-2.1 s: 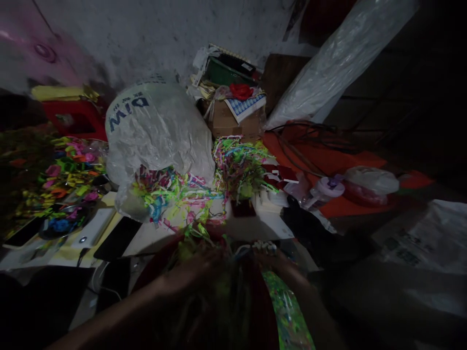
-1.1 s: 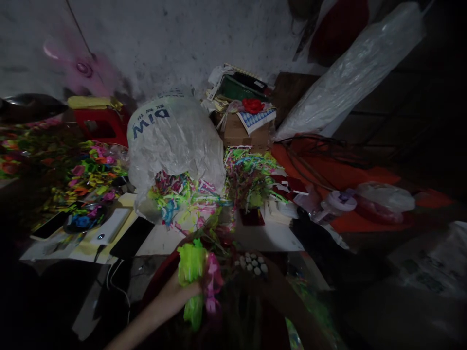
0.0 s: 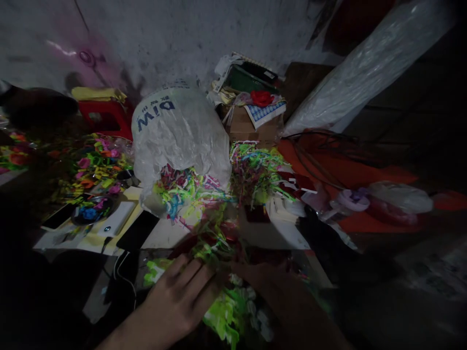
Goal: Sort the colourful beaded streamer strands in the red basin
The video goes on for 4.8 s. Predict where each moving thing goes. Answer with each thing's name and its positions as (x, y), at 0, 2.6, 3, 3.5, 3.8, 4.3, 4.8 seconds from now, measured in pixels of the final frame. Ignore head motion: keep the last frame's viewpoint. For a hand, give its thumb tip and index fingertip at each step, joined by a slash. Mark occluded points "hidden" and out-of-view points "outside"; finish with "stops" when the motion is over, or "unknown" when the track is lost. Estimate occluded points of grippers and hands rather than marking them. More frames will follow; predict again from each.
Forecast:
bunch of lime-green streamers: (222, 313) (184, 257) (193, 288) (209, 307) (216, 317) (163, 262) (200, 307)
bunch of white bead-like pieces: (252, 309) (235, 242) (255, 263) (265, 268) (257, 275) (249, 288) (253, 293)
left hand: (213, 285)/(220, 279) (198, 255)/(200, 256) (193, 276)/(209, 259) (191, 278)/(216, 270) (199, 287)/(221, 278) (213, 310)/(229, 295) (192, 282)/(213, 275)
right hand: (254, 300)/(229, 270) (227, 253)/(221, 233) (242, 258)/(238, 240) (245, 275)/(240, 258) (242, 294)/(228, 263) (237, 294)/(230, 284) (240, 293)/(232, 269)

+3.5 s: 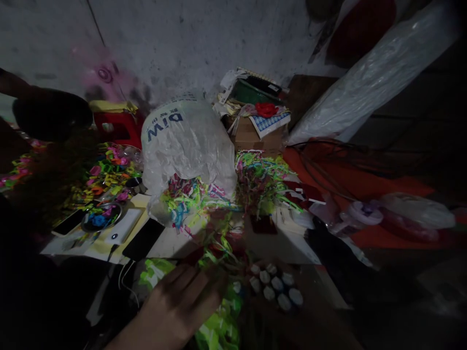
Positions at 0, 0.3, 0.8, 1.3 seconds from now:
bunch of lime-green streamers: (217, 326) (225, 337) (171, 275) (209, 326)
bunch of white bead-like pieces: (274, 286) (266, 293) (258, 306) (262, 312)
left hand: (200, 294)/(224, 286) (207, 303)/(229, 294) (222, 330)/(238, 314) (201, 299)/(221, 290)
right hand: (255, 293)/(248, 274) (252, 313)/(237, 278) (245, 313)/(238, 301) (249, 312)/(240, 285)

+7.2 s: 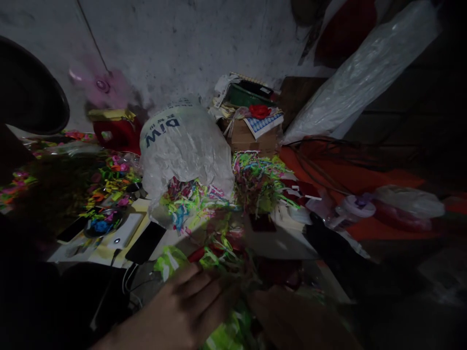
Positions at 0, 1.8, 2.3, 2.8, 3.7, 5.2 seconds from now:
bunch of lime-green streamers: (226, 333) hidden hidden hidden (221, 303) (192, 264)
bunch of white bead-like pieces: hidden (314, 298) (280, 167) (251, 257) (263, 293) (288, 189)

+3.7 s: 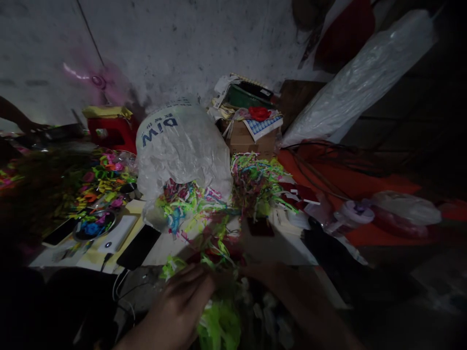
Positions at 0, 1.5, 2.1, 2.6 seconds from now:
bunch of lime-green streamers: (217, 323) (187, 275) (207, 299) (221, 306)
bunch of white bead-like pieces: (264, 311) (290, 195) (262, 284) (273, 272)
left hand: (199, 298)/(220, 295) (189, 282)/(196, 270) (205, 283)/(219, 277) (212, 286)/(223, 279)
right hand: (261, 310)/(242, 274) (278, 200)/(275, 190) (249, 291)/(236, 273) (248, 275)/(243, 265)

